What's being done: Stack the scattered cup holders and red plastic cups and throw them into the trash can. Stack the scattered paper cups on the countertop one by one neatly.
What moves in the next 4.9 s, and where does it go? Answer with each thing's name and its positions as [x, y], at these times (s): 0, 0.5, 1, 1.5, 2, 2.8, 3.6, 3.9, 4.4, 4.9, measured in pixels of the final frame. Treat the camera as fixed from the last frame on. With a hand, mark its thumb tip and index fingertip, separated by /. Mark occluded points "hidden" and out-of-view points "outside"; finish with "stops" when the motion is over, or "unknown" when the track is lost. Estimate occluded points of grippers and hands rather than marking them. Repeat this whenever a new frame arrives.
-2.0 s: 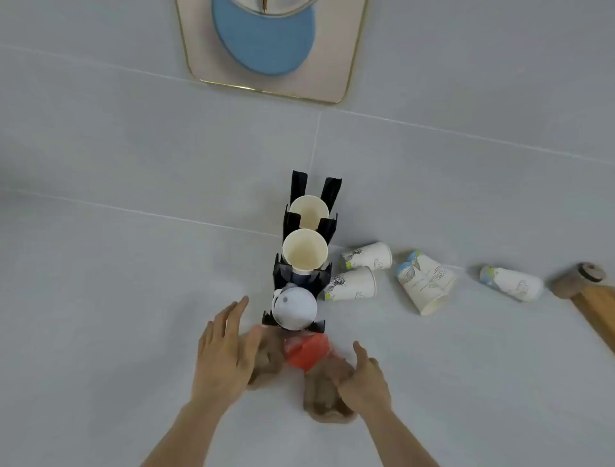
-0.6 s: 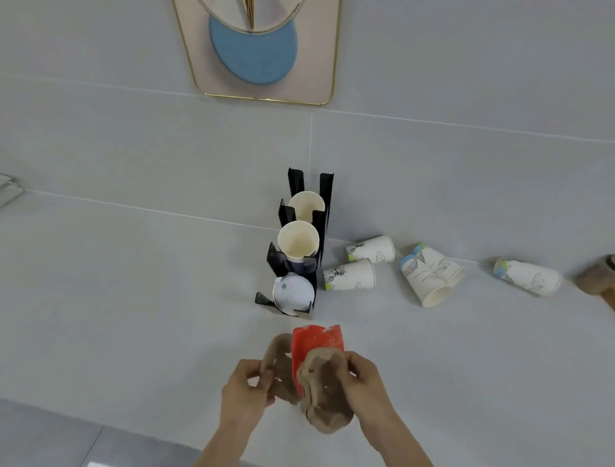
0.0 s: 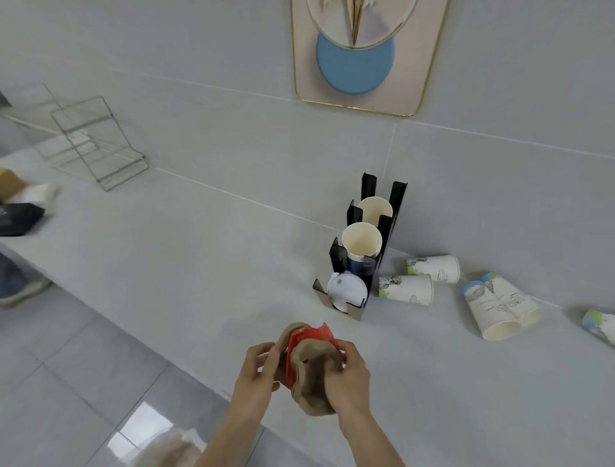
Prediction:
brown pulp cup holder: [285, 358] [123, 373] hidden hidden hidden hidden hidden hidden hidden hidden
brown pulp cup holder: [314, 376] [135, 395] outside outside hidden hidden hidden hidden hidden hidden
red plastic cup: [309, 339] [149, 352] [59, 448] outside hidden hidden hidden hidden hidden hidden
white printed paper cup: [490, 312] [490, 312] [490, 312] [490, 312] [490, 312] [490, 312] [490, 312] [489, 307] [487, 323] [484, 324]
left hand: [278, 344]/[276, 346] [115, 383]/[119, 376] outside [5, 442]/outside [117, 298]/[102, 262] [434, 268]/[424, 222] [513, 332]/[509, 294] [506, 342]/[492, 308] [511, 350]/[494, 296] [503, 342]/[484, 302]
right hand: [331, 356]/[326, 343] [169, 361]/[172, 357] [77, 453]/[90, 453] [57, 415]/[108, 369] [156, 299]/[190, 261] [472, 277]/[513, 253] [527, 339]/[536, 312] [516, 343]/[512, 314] [517, 318]/[509, 316] [525, 308]/[529, 314]

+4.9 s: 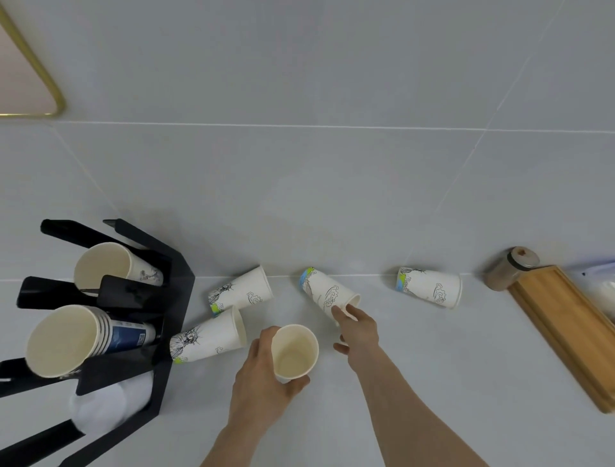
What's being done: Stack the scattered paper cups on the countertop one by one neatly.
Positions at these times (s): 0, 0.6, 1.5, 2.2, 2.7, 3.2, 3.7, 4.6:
white printed paper cup: [294, 353] [290, 370] [293, 358] [306, 344] [272, 386] [235, 405] [212, 396] [225, 390]
white printed paper cup: [329, 293] [314, 329] hidden hidden hidden hidden hidden hidden
white printed paper cup: [430, 287] [430, 287] [430, 287] [394, 283] [272, 371] hidden hidden hidden
white printed paper cup: [209, 336] [209, 336] [209, 336] [209, 336] [209, 336] [209, 336] [209, 336] [212, 358]
left hand: [308, 379]/[281, 334] [308, 390]/[279, 344] [316, 382]/[283, 328] [328, 365]/[294, 314] [300, 412]/[246, 334] [257, 436]/[217, 369] [228, 429]/[186, 365] [246, 413]/[204, 368]
right hand: [334, 308]/[345, 306] [340, 320]/[335, 324] [410, 314]/[412, 311] [418, 276]/[409, 284] [269, 410]/[304, 333] [257, 380]/[256, 363] [229, 349]/[232, 350] [250, 357]/[250, 357]

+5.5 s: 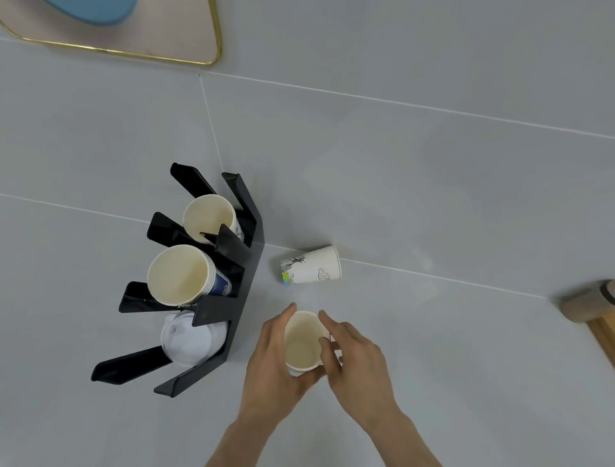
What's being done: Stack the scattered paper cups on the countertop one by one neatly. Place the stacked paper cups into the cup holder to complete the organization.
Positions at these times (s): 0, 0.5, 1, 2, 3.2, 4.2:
white printed paper cup: [303, 347] [307, 331] [308, 330] [311, 341] [155, 144] [199, 214]
white printed paper cup: [311, 266] [311, 266] [348, 264] [310, 326] hidden hidden
left hand: [332, 371]/[298, 305] [331, 360]/[303, 299] [331, 358]/[300, 296] [293, 330]/[288, 316] [80, 64]/[98, 63] [173, 210]/[175, 198]
right hand: [322, 342]/[317, 314] [334, 273]/[341, 264] [386, 261]/[366, 273] [340, 328]/[334, 315] [191, 46]/[194, 60] [226, 217]/[227, 211]

